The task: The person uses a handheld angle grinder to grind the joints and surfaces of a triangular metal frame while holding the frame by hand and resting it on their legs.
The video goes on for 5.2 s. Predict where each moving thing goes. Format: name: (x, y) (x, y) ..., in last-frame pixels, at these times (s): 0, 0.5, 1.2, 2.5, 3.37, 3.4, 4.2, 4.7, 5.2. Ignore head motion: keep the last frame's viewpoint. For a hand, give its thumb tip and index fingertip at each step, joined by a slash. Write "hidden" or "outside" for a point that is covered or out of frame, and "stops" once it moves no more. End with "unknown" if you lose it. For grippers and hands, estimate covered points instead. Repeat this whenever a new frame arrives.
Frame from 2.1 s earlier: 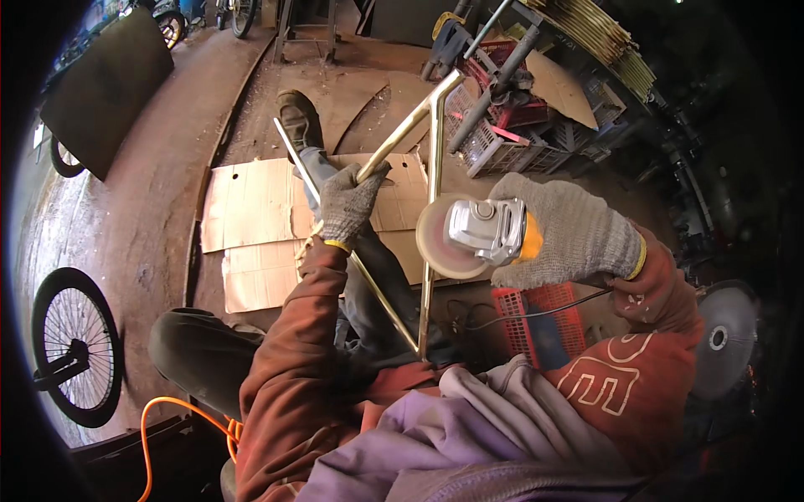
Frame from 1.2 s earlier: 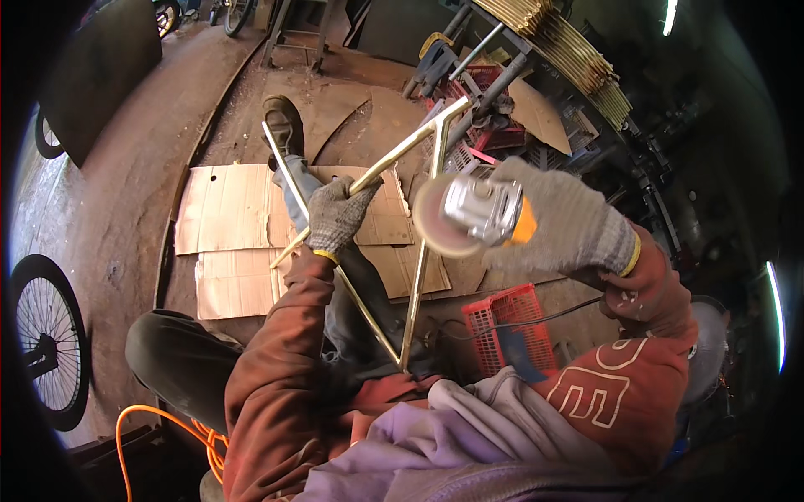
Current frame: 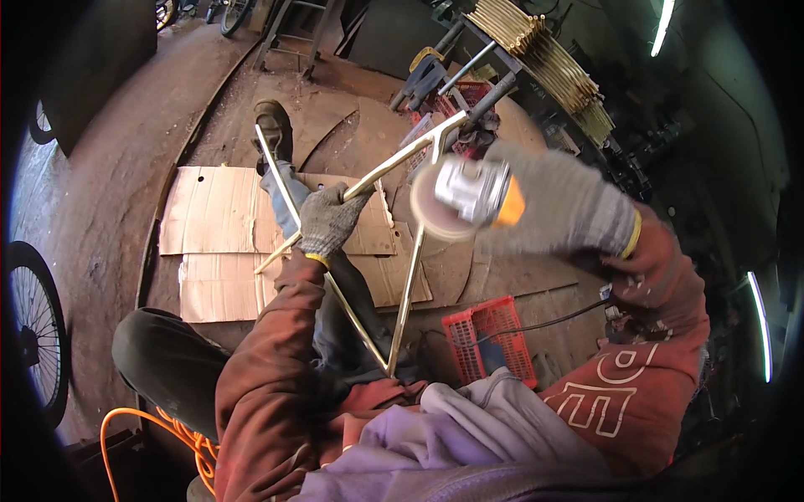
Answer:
yellow and silver angle grinder: (490, 197) (504, 211) (397, 267) (388, 258) (252, 192) (248, 191) (260, 160) (273, 152) (356, 201)
triangular brass-colored tube frame: (372, 178) (375, 177) (326, 193) (220, 131) (202, 102) (203, 102) (224, 103) (232, 102) (213, 135)
left hand: (376, 192)/(355, 204) (372, 192)/(352, 205) (320, 184)/(315, 205) (186, 178)/(176, 190) (147, 199)/(152, 220) (147, 202)/(153, 221) (160, 208)/(161, 227) (164, 205)/(164, 224) (181, 205)/(168, 220)
right hand: (493, 247)/(502, 173) (498, 258)/(505, 188) (427, 243)/(378, 244) (408, 244)/(368, 252) (242, 227)/(242, 172) (238, 227)/(238, 173) (244, 184)/(256, 136) (258, 178)/(263, 130) (376, 195)/(345, 201)

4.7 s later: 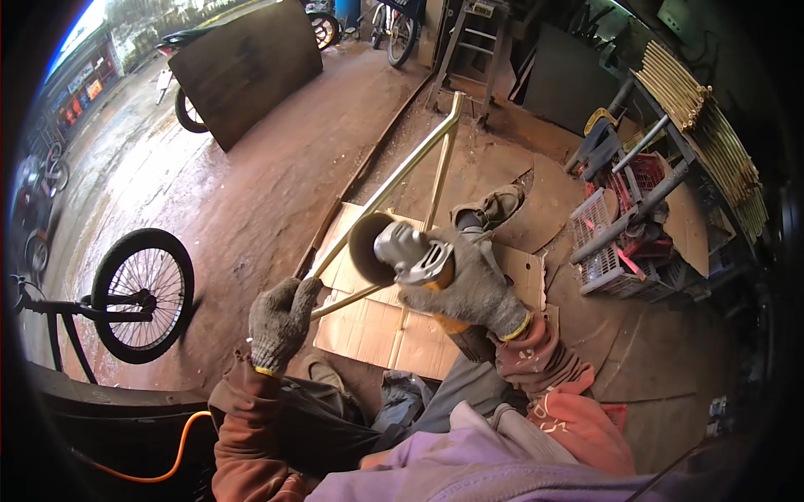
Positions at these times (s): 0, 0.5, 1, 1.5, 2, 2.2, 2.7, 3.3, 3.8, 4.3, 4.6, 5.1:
yellow and silver angle grinder: (426, 266) (502, 314) (519, 364) (577, 385) (582, 401) (566, 390) (522, 382) (529, 387) (521, 380) (546, 375) (547, 373) (564, 404)
triangular brass-colored tube frame: (389, 188) (368, 224) (387, 217) (435, 229) (463, 282) (423, 284) (345, 308) (376, 322) (410, 234) (442, 261) (464, 279) (493, 277)
left hand: (311, 283)/(311, 294) (329, 285)/(314, 291) (347, 272)/(328, 268) (518, 248)/(484, 210) (514, 250)/(494, 197) (446, 221)/(450, 183) (284, 171)/(341, 197) (382, 225)/(398, 202) (418, 294)/(419, 275) (456, 300)/(455, 299) (477, 346)/(476, 343) (514, 373)/(512, 363)
right hand: (406, 294)/(419, 235) (521, 318)/(493, 307) (558, 352)/(526, 344) (609, 369)/(579, 357) (608, 394)/(585, 382) (590, 388)/(566, 374) (553, 374)/(522, 370) (561, 375)/(527, 370) (545, 377)/(519, 359) (537, 392)/(558, 331) (519, 405)/(554, 343) (537, 437)/(573, 382)

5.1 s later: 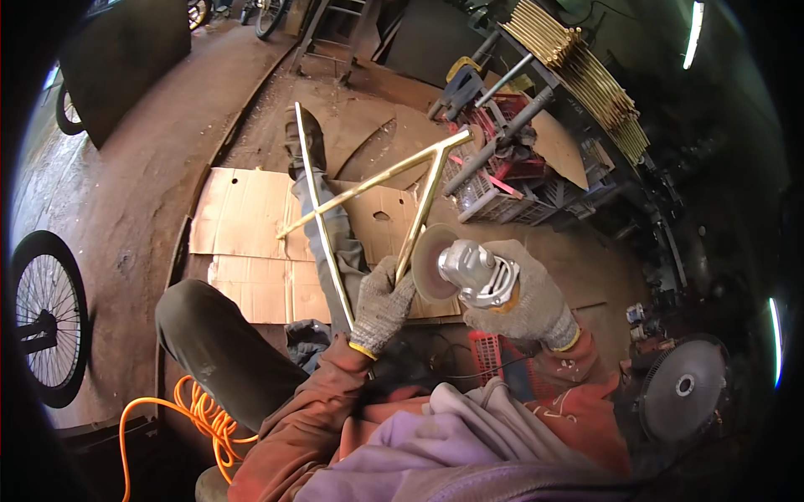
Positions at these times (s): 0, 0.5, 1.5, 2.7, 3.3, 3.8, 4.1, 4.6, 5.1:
yellow and silver angle grinder: (481, 277) (489, 272) (503, 238) (513, 224) (523, 218) (472, 302) (494, 269) (462, 285) (455, 282)
triangular brass-colored tube frame: (371, 183) (384, 187) (394, 192) (398, 193) (397, 195) (392, 198) (395, 198) (389, 196) (379, 211)
left hand: (417, 275)/(411, 268) (429, 279)/(422, 269) (433, 279)/(424, 279) (434, 279)/(423, 283) (433, 280)/(425, 280) (438, 291)/(431, 271) (435, 284)/(428, 278) (403, 276)/(410, 277) (311, 216)/(315, 233)
right hand: (468, 320)/(481, 256) (472, 303)/(488, 244) (487, 275)/(506, 220) (495, 260)/(520, 195) (501, 256)/(529, 198) (465, 331)/(477, 276) (480, 301)/(496, 248) (461, 300)/(464, 241) (444, 291)/(452, 244)

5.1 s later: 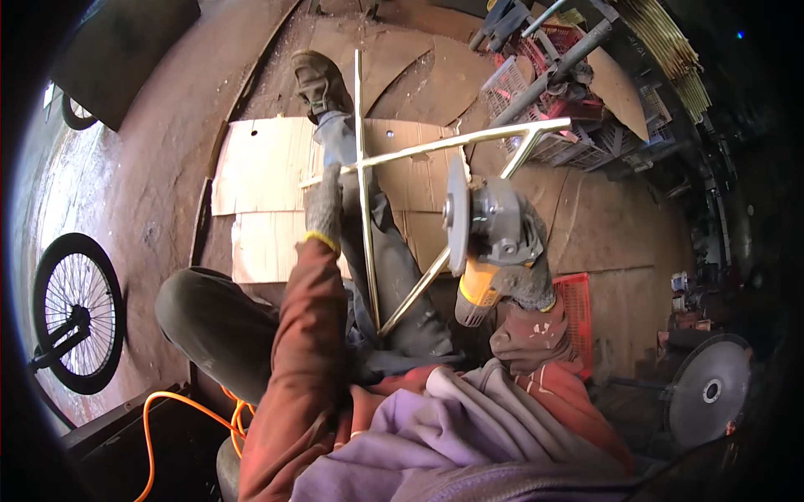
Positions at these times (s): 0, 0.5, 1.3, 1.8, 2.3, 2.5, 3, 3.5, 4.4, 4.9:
yellow and silver angle grinder: (491, 248) (505, 254) (481, 253) (478, 193) (477, 171) (469, 197) (474, 203) (483, 191) (460, 200) (464, 193)
triangular brass-colored tube frame: (408, 153) (405, 154) (360, 169) (364, 168) (362, 165) (360, 167) (363, 170) (355, 175) stops
left hand: (331, 164)/(337, 181) (300, 152)/(306, 144) (280, 172)/(294, 163) (264, 182)/(282, 168) (265, 182)/(282, 167) (268, 181)/(283, 166) (261, 190)/(275, 176) (255, 198)/(266, 186) (265, 191)/(274, 179) (267, 191)/(277, 178)
right hand: (477, 260)/(489, 199) (495, 242)/(487, 208) (472, 283)/(475, 238) (471, 222)/(475, 180) (467, 199)/(474, 167) (463, 222)/(469, 184) (466, 230)/(470, 191) (475, 221)/(482, 177) (455, 229)/(458, 187) (460, 221)/(460, 183)

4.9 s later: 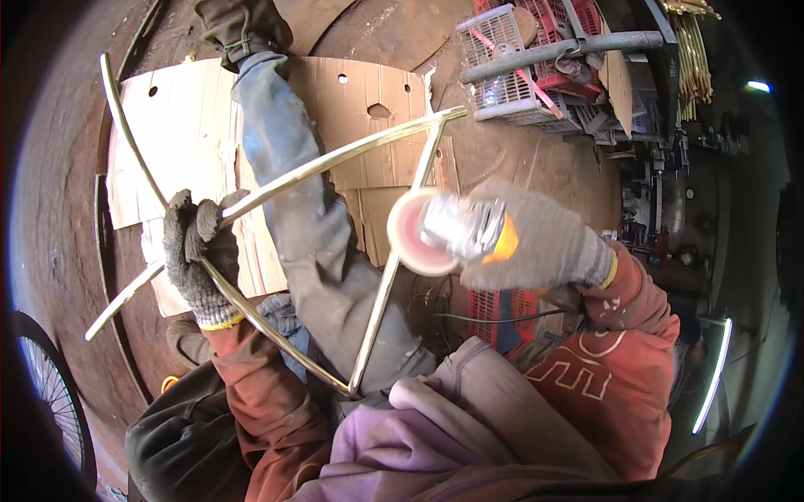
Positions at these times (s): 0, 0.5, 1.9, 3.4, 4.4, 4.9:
yellow and silver angle grinder: (479, 232) (493, 188) (491, 204) (497, 189) (500, 172) (497, 168)
triangular brass-colored tube frame: (308, 169) (309, 169) (278, 198) (277, 210) (281, 207) (279, 215)
left hand: (176, 216)/(187, 192) (172, 219)/(184, 194) (157, 252)/(179, 196) (167, 256)/(192, 200) (177, 265)/(197, 225) (178, 269)/(201, 232)
right hand: (472, 276)/(471, 209) (479, 228)/(491, 169) (479, 247)/(486, 184) (477, 229)/(484, 179) (482, 206)/(489, 166) (477, 203)/(485, 167)

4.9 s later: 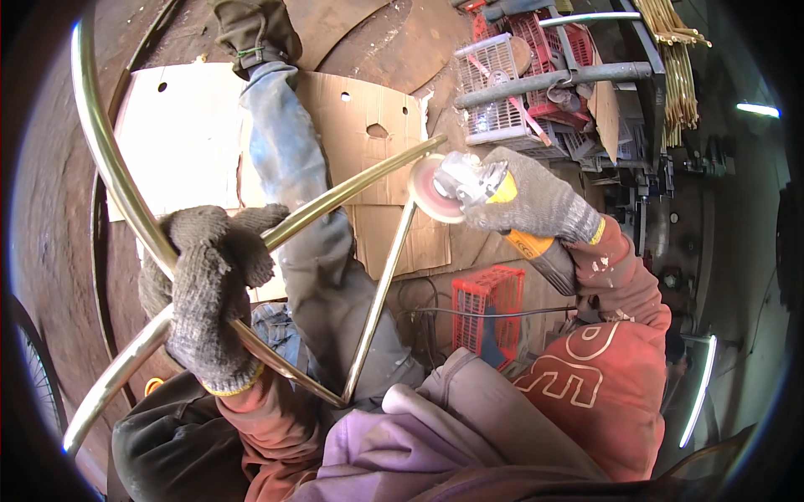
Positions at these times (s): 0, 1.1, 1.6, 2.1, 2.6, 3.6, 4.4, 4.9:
yellow and silver angle grinder: (491, 190) (485, 324) (549, 330) (465, 212) (286, 235) (243, 222) (249, 216) (249, 229)
triangular brass-colored tube frame: (301, 218) (320, 268) outside (200, 462) (132, 251) (162, 283) (148, 274) (133, 262)
right hand: (472, 221)/(479, 188) (487, 334)/(479, 293) (562, 313)/(566, 290) (459, 233)/(459, 198) (290, 263)/(274, 224) (244, 246)/(235, 219) (247, 244)/(241, 222) (249, 258)/(241, 237)

